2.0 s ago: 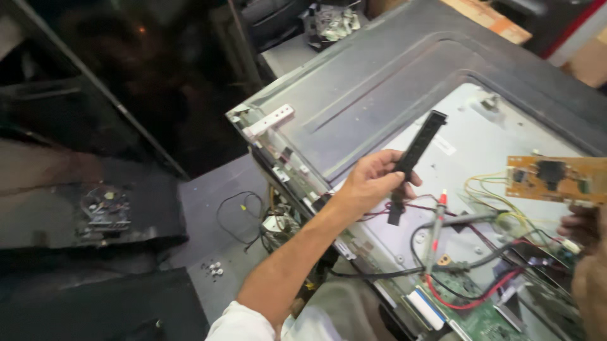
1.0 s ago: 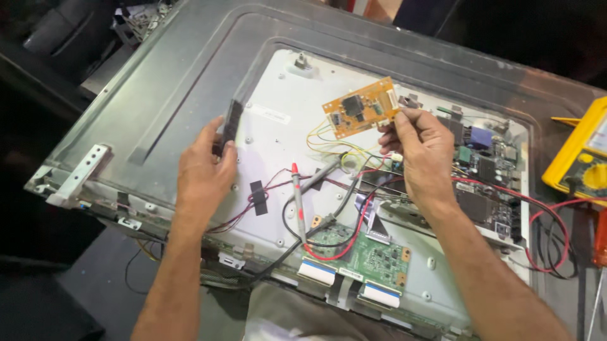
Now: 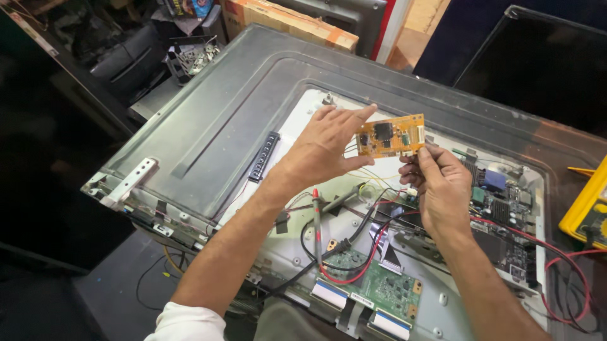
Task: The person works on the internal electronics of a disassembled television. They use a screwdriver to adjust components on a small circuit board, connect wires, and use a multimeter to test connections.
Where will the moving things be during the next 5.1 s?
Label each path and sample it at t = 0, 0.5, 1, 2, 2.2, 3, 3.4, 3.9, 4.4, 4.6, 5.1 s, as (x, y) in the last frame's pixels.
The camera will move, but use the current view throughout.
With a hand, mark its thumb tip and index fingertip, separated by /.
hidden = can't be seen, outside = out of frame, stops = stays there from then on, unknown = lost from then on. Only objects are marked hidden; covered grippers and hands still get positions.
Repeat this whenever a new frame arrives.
orange circuit board: (390, 135) (389, 136) (388, 139) (384, 153) (385, 154) (386, 154) (389, 149) (385, 143) (382, 135) stops
left hand: (371, 166)/(372, 103) (367, 164)/(368, 116) (366, 164)/(370, 121) (360, 171)/(378, 129) (360, 171)/(378, 130) (362, 171)/(381, 129) (361, 171)/(373, 127) (363, 168)/(366, 123) (363, 162)/(362, 117) stops
right hand: (424, 151)/(414, 148) (424, 151)/(413, 149) (417, 158)/(412, 152) (391, 187)/(418, 133) (389, 185)/(419, 132) (396, 185)/(416, 137) (398, 183)/(435, 127) (406, 175)/(436, 134) (417, 164)/(422, 150) (449, 149)/(446, 152) (548, 144)/(537, 151)

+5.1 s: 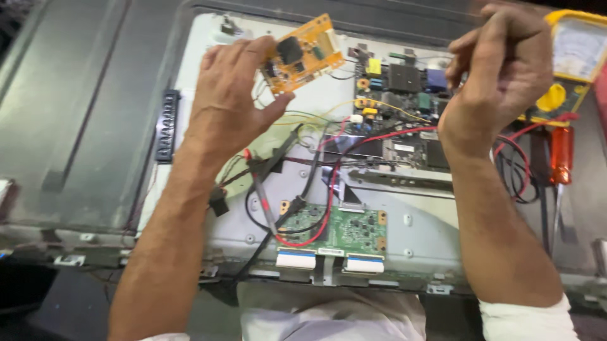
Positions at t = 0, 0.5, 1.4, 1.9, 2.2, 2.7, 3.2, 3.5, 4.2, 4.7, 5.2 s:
orange circuit board: (302, 55) (298, 58) (293, 61) (298, 65) (303, 64) (292, 48) (279, 34) (283, 37) (286, 38) (296, 45) (299, 48)
left hand: (288, 98)/(270, 41) (280, 101)/(267, 49) (280, 104)/(264, 51) (287, 104)/(272, 49) (289, 104)/(277, 51) (284, 90)/(261, 34) (278, 81)/(243, 26) (282, 82)/(249, 27) (284, 84)/(253, 28) (289, 90)/(262, 32) (292, 92)/(265, 34)
right hand: (497, 21)/(484, 33) outside (316, 182)/(304, 176) (290, 230)/(276, 219) (296, 222)/(286, 206) (298, 208)/(288, 194) (297, 204)/(287, 192) (293, 200)/(288, 192) (298, 202)/(288, 188) (297, 193)/(289, 186) (300, 186)/(292, 179)

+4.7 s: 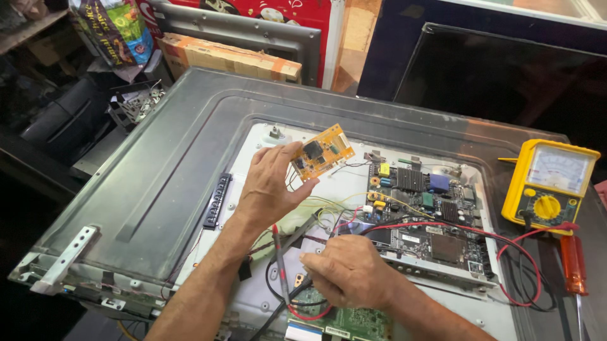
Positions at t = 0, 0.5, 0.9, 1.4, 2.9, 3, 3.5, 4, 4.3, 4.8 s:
orange circuit board: (322, 152) (324, 154) (325, 155) (326, 155) (330, 158) (330, 158) (329, 159) (330, 159) (330, 161) (326, 156)
right hand: (311, 266)/(304, 258) (314, 261)/(308, 252) (317, 257)/(309, 246) (317, 255)/(309, 244) (316, 256)/(308, 244) (316, 256)/(308, 244) (316, 257)/(308, 245) (316, 257)/(308, 244) (317, 256)/(310, 244) (425, 169)/(417, 174)

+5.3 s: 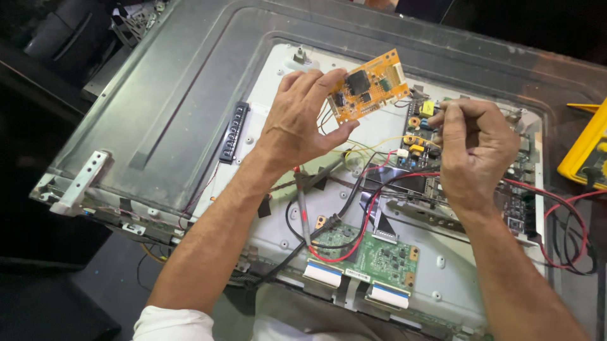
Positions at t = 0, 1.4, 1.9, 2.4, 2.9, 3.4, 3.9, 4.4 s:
orange circuit board: (368, 88) (381, 96) (380, 99) (378, 100) stops
left hand: (352, 126)/(341, 72) (361, 133)/(352, 77) (359, 134)/(354, 78) (360, 135)/(352, 78) (360, 137)/(353, 80) stops
right hand: (451, 107)/(444, 115) (412, 121)/(412, 114) (406, 125)/(407, 121) (404, 126)/(404, 124) stops

